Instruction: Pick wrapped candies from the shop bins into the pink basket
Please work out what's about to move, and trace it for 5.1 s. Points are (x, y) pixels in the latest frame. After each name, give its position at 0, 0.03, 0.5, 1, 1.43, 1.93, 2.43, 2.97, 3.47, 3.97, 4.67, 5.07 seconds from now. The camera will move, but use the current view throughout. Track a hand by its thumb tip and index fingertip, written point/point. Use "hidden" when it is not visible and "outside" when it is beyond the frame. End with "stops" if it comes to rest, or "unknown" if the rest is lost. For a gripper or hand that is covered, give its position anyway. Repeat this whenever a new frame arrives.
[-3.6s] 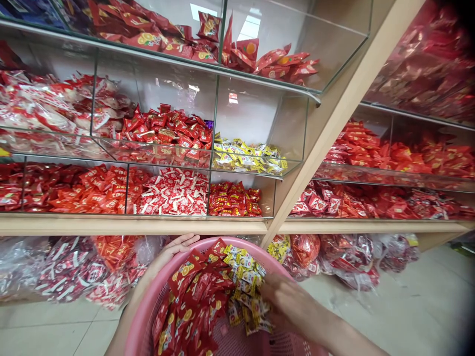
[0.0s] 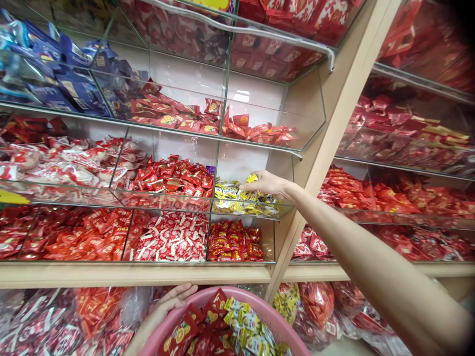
pink plastic basket: hidden hidden hidden (223, 322) (223, 321) (222, 319) (223, 320) (223, 322) (223, 328) outside outside outside
handful of yellow-and-white candies: (252, 180) (250, 180) (234, 190) (240, 180) (236, 183) (231, 189) (242, 175) (245, 175) (234, 181) (266, 173) (267, 304) (265, 304)
right hand: (241, 189)/(247, 190) (240, 191)/(245, 190) (225, 207)/(226, 195) (230, 188)/(232, 188) (226, 193)/(226, 189) (220, 208)/(223, 202) (232, 179)/(232, 180) (233, 183)/(240, 180) (225, 195)/(233, 181) (248, 186)/(251, 178) (270, 321)/(263, 303) (265, 317)/(260, 301)

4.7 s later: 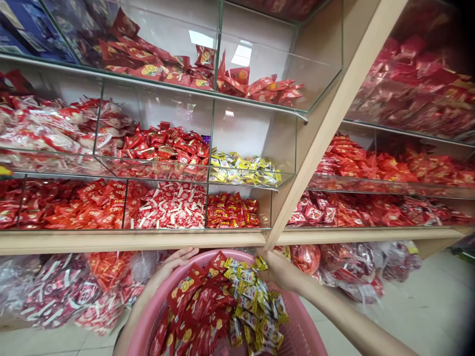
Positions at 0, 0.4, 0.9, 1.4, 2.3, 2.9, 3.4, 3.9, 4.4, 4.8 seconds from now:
handful of yellow-and-white candies: (260, 262) (259, 262) (255, 275) (247, 278) hidden hidden hidden hidden hidden hidden
right hand: (263, 274)/(257, 261) (258, 272)/(254, 260) (257, 284)/(250, 271) (251, 287)/(249, 279) (263, 314)/(265, 300) (272, 317)/(272, 297) (280, 313)/(275, 315) (280, 316)/(276, 314) (274, 314)/(269, 308) (276, 295)/(266, 289)

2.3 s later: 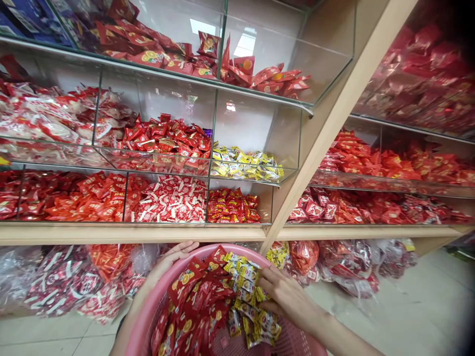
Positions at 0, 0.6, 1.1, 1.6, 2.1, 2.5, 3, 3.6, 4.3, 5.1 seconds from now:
pink plastic basket: (223, 311) (223, 311) (223, 313) (223, 314) (223, 313) (224, 311) (224, 297) (224, 283) (223, 276) (222, 272)
right hand: (262, 306)/(264, 293) (271, 309)/(271, 290) (278, 306)/(273, 307) (278, 308)/(274, 306) (273, 306)/(268, 301) (275, 288)/(265, 282) (264, 274)/(267, 270) (233, 150)/(236, 150) (223, 144)/(225, 144) (208, 154)/(220, 153)

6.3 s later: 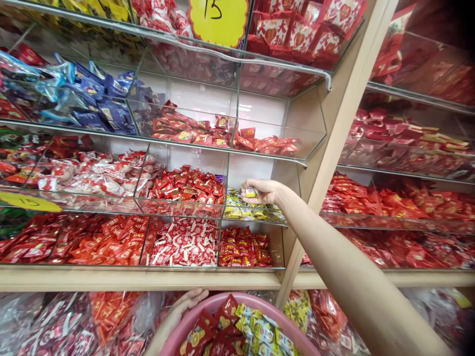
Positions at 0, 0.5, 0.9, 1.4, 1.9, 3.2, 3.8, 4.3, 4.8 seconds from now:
pink plastic basket: (237, 331) (236, 332) (237, 332) (237, 331) (237, 330) (237, 333) outside outside outside
handful of yellow-and-white candies: (250, 193) (244, 193) (240, 193) (243, 196) hidden (242, 201) (276, 233) outside (252, 334)
right hand: (243, 187)/(243, 186) (216, 203)/(226, 200) (233, 187)/(236, 189) (234, 194)/(238, 192) (221, 202)/(230, 201) (239, 212)/(244, 206) (273, 246)/(267, 236) outside outside/(253, 336)

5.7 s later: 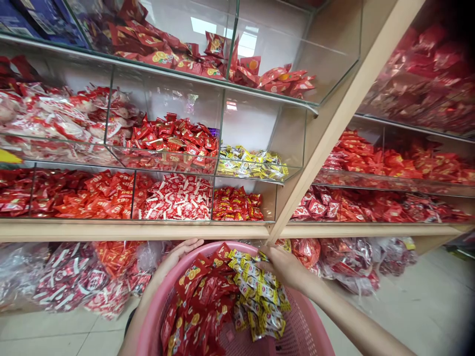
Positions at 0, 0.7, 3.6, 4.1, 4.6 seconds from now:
right hand: (260, 262)/(259, 257) (240, 258)/(240, 250) (263, 308)/(254, 294) (257, 291)/(249, 296) (247, 300)/(240, 295)

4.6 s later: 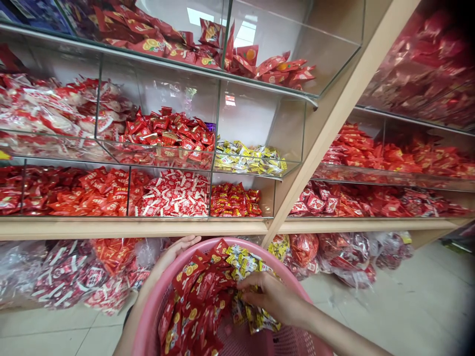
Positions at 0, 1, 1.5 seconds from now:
pink plastic basket: hidden (228, 310) (226, 298)
right hand: (244, 295)/(238, 291) (258, 291)/(252, 295) (255, 303)/(250, 290)

